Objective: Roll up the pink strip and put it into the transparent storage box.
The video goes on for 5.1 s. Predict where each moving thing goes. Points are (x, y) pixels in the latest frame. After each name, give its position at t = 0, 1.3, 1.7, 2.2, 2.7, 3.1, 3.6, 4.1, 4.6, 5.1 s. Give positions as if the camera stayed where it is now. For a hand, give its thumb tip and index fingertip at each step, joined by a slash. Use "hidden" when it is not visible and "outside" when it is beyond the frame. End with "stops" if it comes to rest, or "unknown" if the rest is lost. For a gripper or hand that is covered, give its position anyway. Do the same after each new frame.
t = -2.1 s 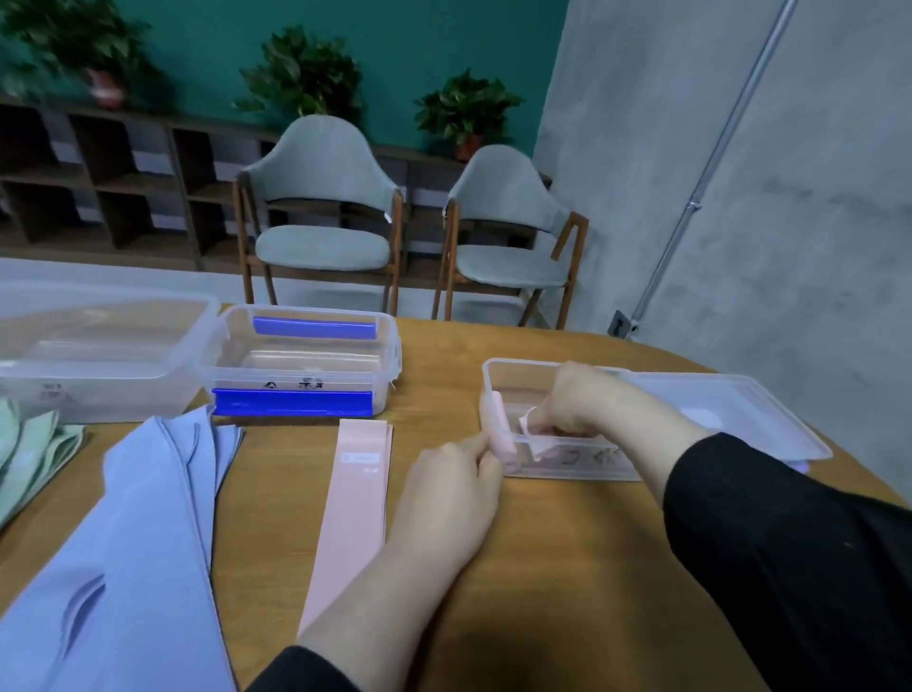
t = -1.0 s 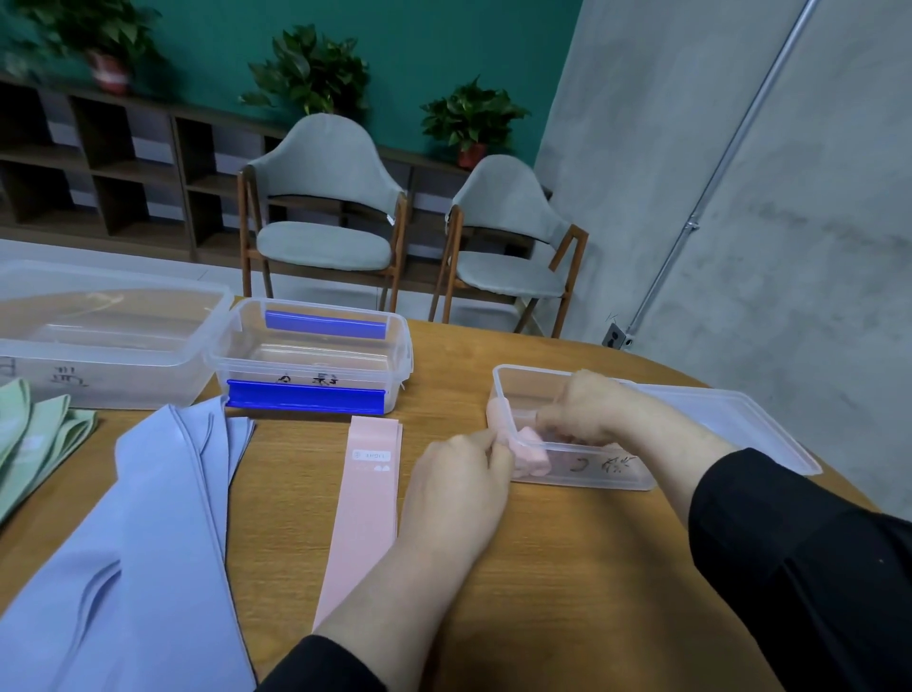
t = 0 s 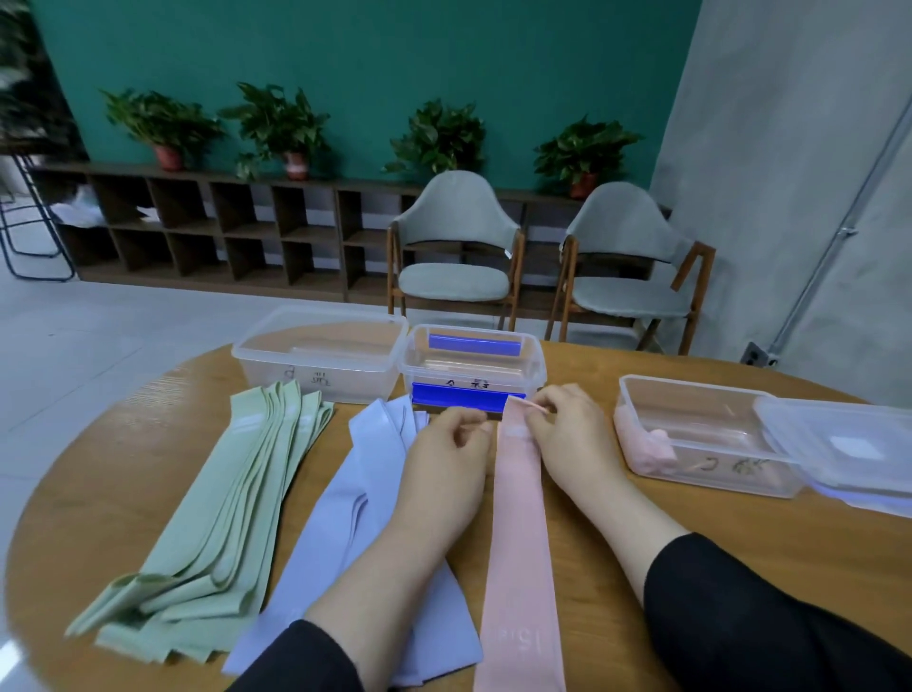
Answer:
pink resistance band: (520, 549) (623, 535) (650, 570) (643, 563) (641, 565) (635, 559) (632, 558) stops
left hand: (483, 424)/(492, 418) (640, 560)/(620, 561) (641, 543)/(607, 537) (623, 551)/(609, 522) outside outside outside outside outside/(640, 679) (655, 670)/(635, 666)
right hand: (532, 408)/(528, 414) (741, 583)/(733, 577) (725, 617)/(722, 648) (707, 646)/(685, 646) outside outside outside outside (694, 691)/(673, 691) (691, 684)/(667, 671)

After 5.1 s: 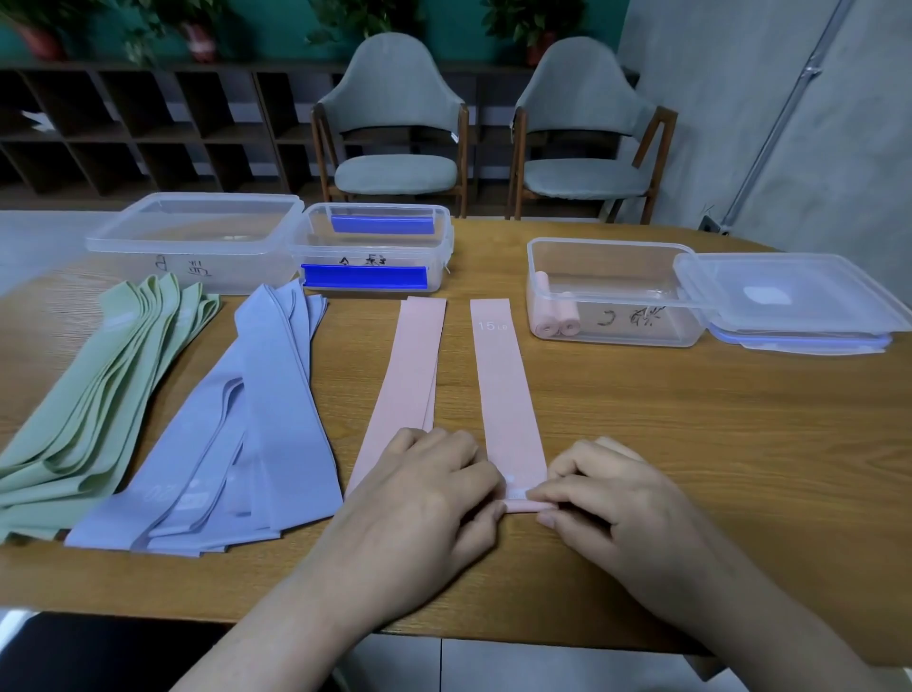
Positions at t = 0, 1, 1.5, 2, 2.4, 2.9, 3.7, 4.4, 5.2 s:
pink resistance band: (506, 402) (506, 406) (506, 406) (507, 408) (506, 410) (508, 414) (507, 416) (506, 418) (504, 425)
left hand: (506, 502)/(494, 502) (506, 507)/(496, 499) (505, 504)/(504, 482) (498, 486)/(498, 483) (497, 488)/(498, 483) (494, 487)/(499, 480) (503, 483)/(505, 472) (496, 489)/(502, 473) (496, 489)/(499, 470)
right hand: (541, 510)/(527, 503) (534, 504)/(516, 500) (540, 504)/(526, 490) (537, 503)/(527, 491) (534, 501)/(524, 484) (533, 503)/(521, 485) (533, 489)/(521, 488) (531, 500)/(523, 480) (527, 485)/(516, 478)

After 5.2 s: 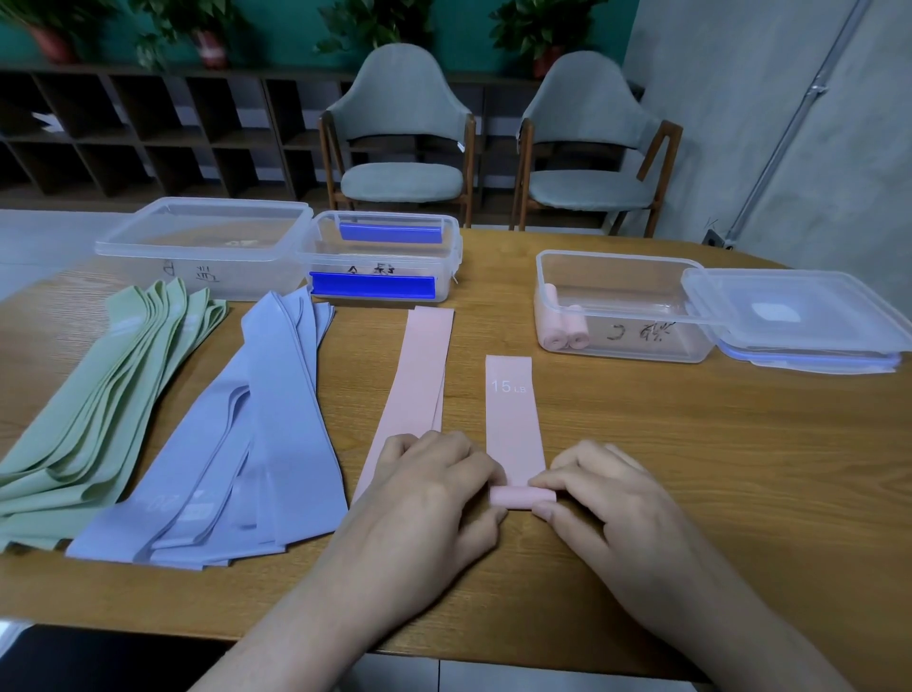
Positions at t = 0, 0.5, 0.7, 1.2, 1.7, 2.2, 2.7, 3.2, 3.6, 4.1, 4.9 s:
pink resistance band: (514, 439) (517, 444) (517, 446) (516, 450) (518, 455) (518, 460) (519, 467) (519, 470) (521, 477) (523, 485) (521, 471)
left hand: (506, 505)/(508, 486) (508, 502)/(512, 483) (509, 504)/(512, 483) (508, 504)/(511, 482) (504, 502)/(510, 484) (503, 501)/(507, 482) (506, 502)/(509, 487) (507, 500)/(508, 480) (509, 505)/(511, 479) (508, 507)/(509, 483) (515, 483)/(518, 442)
right hand: (538, 502)/(525, 494) (539, 509)/(526, 488) (539, 506)/(527, 495) (541, 506)/(530, 493) (543, 506)/(528, 489) (544, 505)/(526, 484) (537, 518)/(527, 485) (539, 513)/(529, 490) (540, 512)/(528, 489) (539, 506)/(525, 486) (532, 472)/(524, 466)

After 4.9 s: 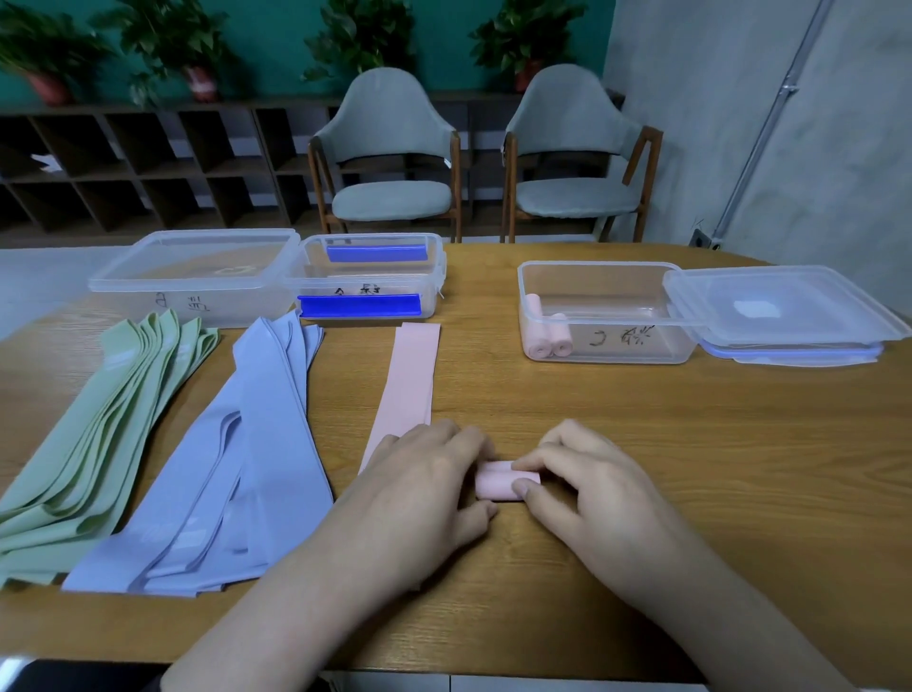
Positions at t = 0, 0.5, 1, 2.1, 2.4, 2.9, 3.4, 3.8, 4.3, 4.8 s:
pink resistance band: (506, 481) (507, 464) (533, 443) (573, 269) (564, 298) (555, 309) (557, 314) (554, 310) stops
left hand: (500, 494)/(502, 452) (515, 475)/(508, 443) (537, 448)/(540, 432) (498, 283)/(504, 273) (518, 287)/(515, 266) (525, 291)/(525, 265) (527, 287)/(529, 266) (526, 289)/(524, 264) (525, 288)/(524, 265) (482, 240)/(503, 259)
right hand: (516, 481)/(509, 476) (509, 483)/(505, 458) (530, 462)/(531, 439) (583, 265)/(590, 276) (573, 295)/(579, 303) (555, 298)/(571, 301) (543, 301)/(563, 312) (542, 298)/(567, 318) (551, 320)/(569, 324) (543, 224)/(556, 259)

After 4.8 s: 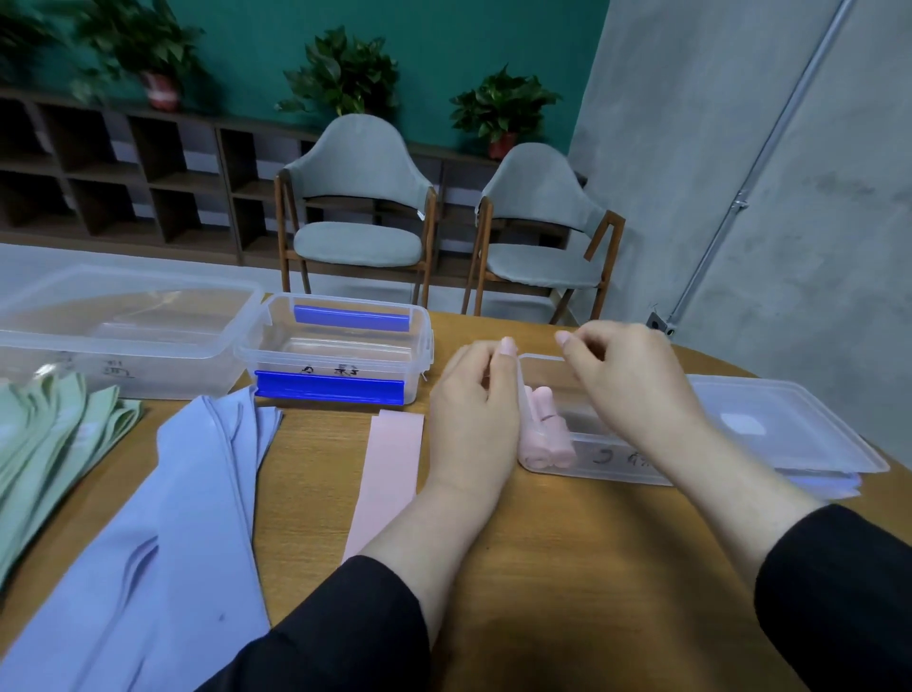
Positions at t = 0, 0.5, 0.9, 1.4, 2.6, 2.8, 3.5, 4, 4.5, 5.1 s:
pink resistance band: (386, 485) (386, 485) (395, 585) (355, 654) (519, 547) (481, 614) (483, 605) (480, 597) (480, 594) (479, 584)
left hand: (499, 344)/(519, 366) (370, 494)/(384, 479) (375, 503)/(385, 479) (386, 451)/(405, 402) (471, 266)/(471, 265) (430, 429)/(430, 408) (471, 604)/(469, 599) outside outside outside
right hand: (561, 329)/(572, 370) (426, 463)/(416, 430) (418, 423)/(408, 404) (413, 420)/(403, 388) (512, 510)/(494, 518) (519, 573)/(530, 520) (507, 658)/(509, 667) outside outside outside

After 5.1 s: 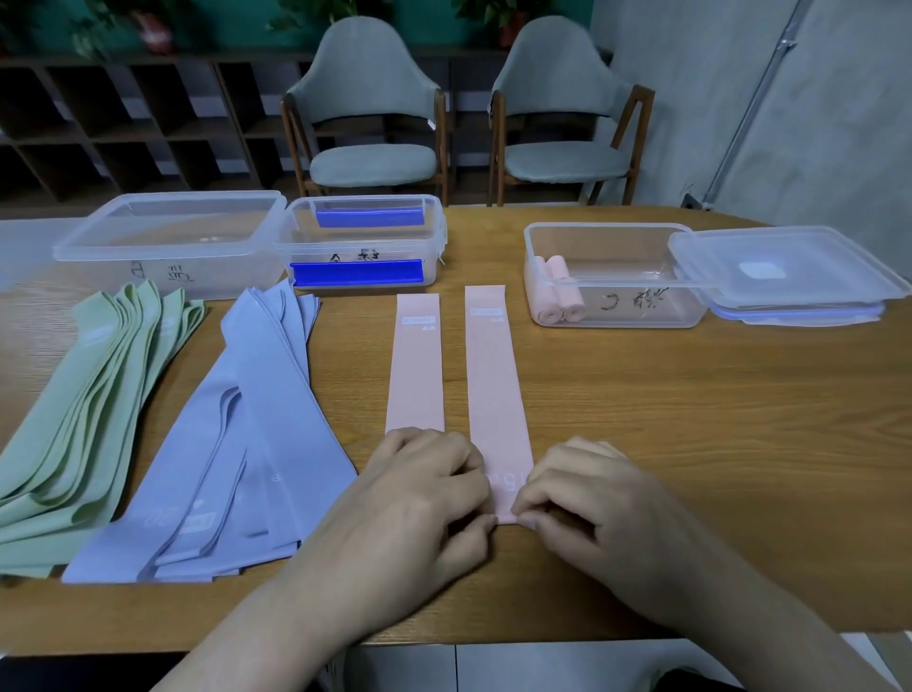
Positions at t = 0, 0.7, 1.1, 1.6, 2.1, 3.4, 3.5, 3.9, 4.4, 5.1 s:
left hand: (492, 514)/(474, 519) (483, 502)/(480, 505) (467, 468)/(483, 494) (487, 494)/(487, 491) (489, 501)/(490, 475) (492, 479)/(494, 470) (493, 492)/(493, 471) (491, 480)/(495, 472) stops
right hand: (522, 510)/(520, 522) (523, 501)/(516, 500) (524, 503)/(508, 488) (524, 487)/(507, 486) (523, 484)/(508, 482) (525, 485)/(511, 475) (523, 484)/(511, 472) (526, 489)/(515, 479) (527, 488)/(512, 477) (526, 487)/(509, 472)

